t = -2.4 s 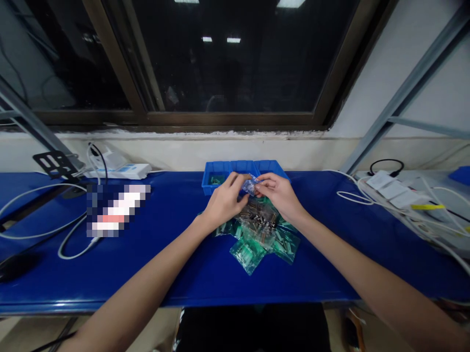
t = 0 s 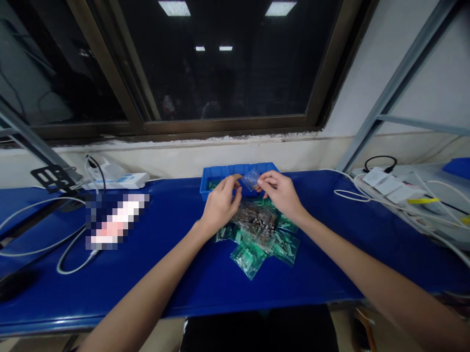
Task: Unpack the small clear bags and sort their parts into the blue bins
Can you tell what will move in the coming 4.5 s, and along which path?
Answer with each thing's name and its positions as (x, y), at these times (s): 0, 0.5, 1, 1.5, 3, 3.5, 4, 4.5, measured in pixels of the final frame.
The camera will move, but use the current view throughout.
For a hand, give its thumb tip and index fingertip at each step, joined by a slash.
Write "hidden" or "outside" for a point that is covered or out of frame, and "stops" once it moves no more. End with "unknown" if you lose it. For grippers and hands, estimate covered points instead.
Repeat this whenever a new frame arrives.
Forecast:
small clear parts bag: (251, 180) (265, 175) (263, 176) (265, 173) (267, 179) stops
bagged green circuit board: (271, 206) (271, 206) (271, 206) (271, 206) (268, 203) (268, 192) (251, 195) (247, 187)
left hand: (239, 189)/(243, 179) (232, 188)/(237, 188) (232, 189)/(236, 189) (233, 187)/(236, 184) (245, 201)/(248, 201) (244, 199)/(251, 195) (241, 197)/(249, 191) (242, 189)/(244, 181)
right hand: (258, 181)/(259, 183) (269, 176)/(271, 178) (269, 177)/(270, 179) (271, 172)/(273, 175) (273, 211)/(264, 197) (274, 187)/(265, 182) (252, 188)/(250, 188) (251, 189)/(257, 198)

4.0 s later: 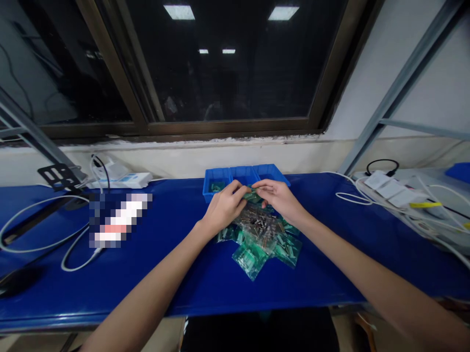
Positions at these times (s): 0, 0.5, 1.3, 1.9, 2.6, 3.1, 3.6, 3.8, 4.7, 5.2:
bagged green circuit board: (253, 196) (249, 188) (246, 184) (250, 188) (216, 186) stops
small black capacitor: hidden hidden hidden hidden hidden (260, 221) (256, 219) (255, 217) (258, 201) (251, 196)
left hand: (243, 198)/(251, 192) (245, 190)/(246, 182) (244, 189)/(246, 179) (244, 188)/(250, 182) (219, 181)/(224, 179) (229, 186)/(237, 183) (248, 207)/(250, 208) (247, 205)/(249, 207) (249, 205)/(251, 205) (249, 202)/(247, 202)
right hand: (254, 189)/(252, 189) (253, 190)/(258, 199) (254, 190)/(250, 185) (251, 196)/(244, 184) (252, 197)/(248, 198) (263, 222)/(264, 223) (262, 220)/(260, 222) (259, 221)/(258, 222) (263, 204)/(258, 203) (254, 199)/(248, 197)

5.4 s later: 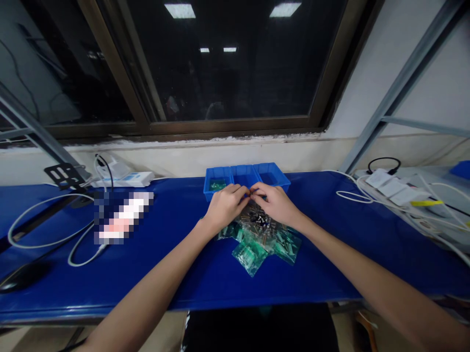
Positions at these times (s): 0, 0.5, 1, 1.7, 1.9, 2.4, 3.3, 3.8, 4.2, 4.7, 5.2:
small black capacitor: (250, 193) (253, 192) (250, 192) (251, 193) (251, 192) (252, 192) (251, 191) (250, 189) (251, 182) stops
left hand: (248, 197)/(247, 197) (249, 195)/(251, 192) (246, 196)/(250, 194) (249, 195)/(247, 196) (251, 195)/(247, 195) (248, 193)/(251, 192) (250, 193)/(248, 197) (250, 190)/(248, 199) (241, 188)/(244, 186) (249, 209)/(245, 204) (247, 202)/(249, 201)
right hand: (253, 196)/(249, 195) (257, 196)/(251, 196) (251, 195)/(255, 200) (254, 192)/(250, 192) (254, 192)/(248, 192) (252, 196)/(251, 201) (252, 197)/(250, 198) (250, 194)/(253, 192) (258, 183)/(256, 175) (253, 210)/(250, 205) (255, 204)/(253, 202)

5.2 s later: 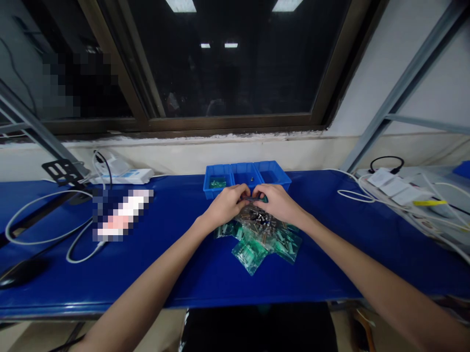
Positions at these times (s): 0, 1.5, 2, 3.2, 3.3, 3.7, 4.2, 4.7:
small clear parts bag: (250, 198) (248, 188) (250, 186) (249, 188) (248, 185) (268, 169) (271, 179) (271, 179)
left hand: (247, 200)/(249, 199) (246, 190)/(244, 185) (249, 193)/(250, 189) (246, 191)/(246, 191) (246, 189)/(245, 190) (244, 188)/(245, 182) (248, 201)/(247, 201) (248, 201)/(246, 200)
right hand: (255, 203)/(253, 200) (252, 190)/(248, 195) (254, 186)/(250, 195) (253, 188)/(250, 191) (252, 189)/(249, 190) (273, 173)/(267, 168) (259, 199)/(259, 202) (258, 208)/(259, 204)

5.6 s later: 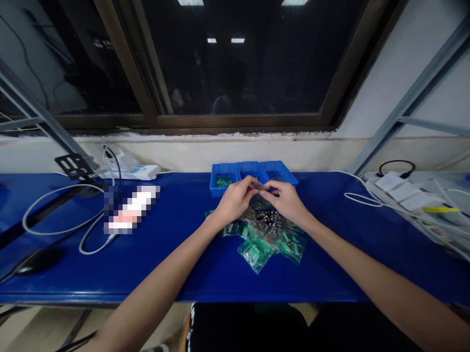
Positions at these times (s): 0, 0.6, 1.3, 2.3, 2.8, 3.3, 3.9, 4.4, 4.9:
small clear parts bag: (258, 188) (256, 190) (275, 182) hidden hidden hidden hidden hidden hidden
small clear parts bag: hidden hidden hidden (261, 191) (258, 189) (256, 191) (256, 185) (279, 169) (276, 178)
left hand: (256, 190)/(260, 185) (258, 196)/(263, 184) (241, 185)/(246, 185) (255, 195)/(259, 189) (251, 195)/(258, 183) (253, 192)/(258, 185) (254, 190)/(255, 181) (252, 194)/(257, 192) (252, 200)/(257, 198)
right hand: (260, 192)/(259, 195) (261, 193)/(259, 195) (279, 179)/(278, 186) (262, 190)/(262, 196) (263, 190)/(257, 189) (257, 195)/(257, 204) (261, 188)/(257, 192) (287, 172)/(281, 169) (273, 208)/(267, 201)

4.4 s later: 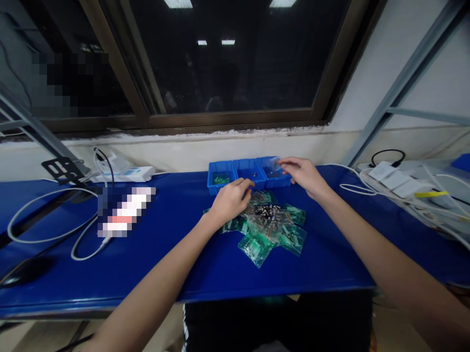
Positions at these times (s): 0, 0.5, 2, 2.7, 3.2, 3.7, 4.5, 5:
bagged green circuit board: (263, 198) (263, 198) (262, 187) (255, 182) (257, 181) (254, 183) (234, 162) (222, 179)
left hand: (249, 190)/(254, 188) (250, 196)/(254, 194) (251, 194)/(257, 186) (253, 185)/(252, 183) (251, 187)/(255, 178) (261, 192)/(254, 190) (229, 168)/(232, 163) (223, 178)/(225, 180)
right hand: (283, 166)/(276, 164) (271, 203)/(264, 196) (264, 180)/(264, 177) (257, 188)/(258, 187) (262, 176)/(264, 186) (259, 184)/(256, 183) (257, 187)/(255, 188) (255, 200)/(254, 200)

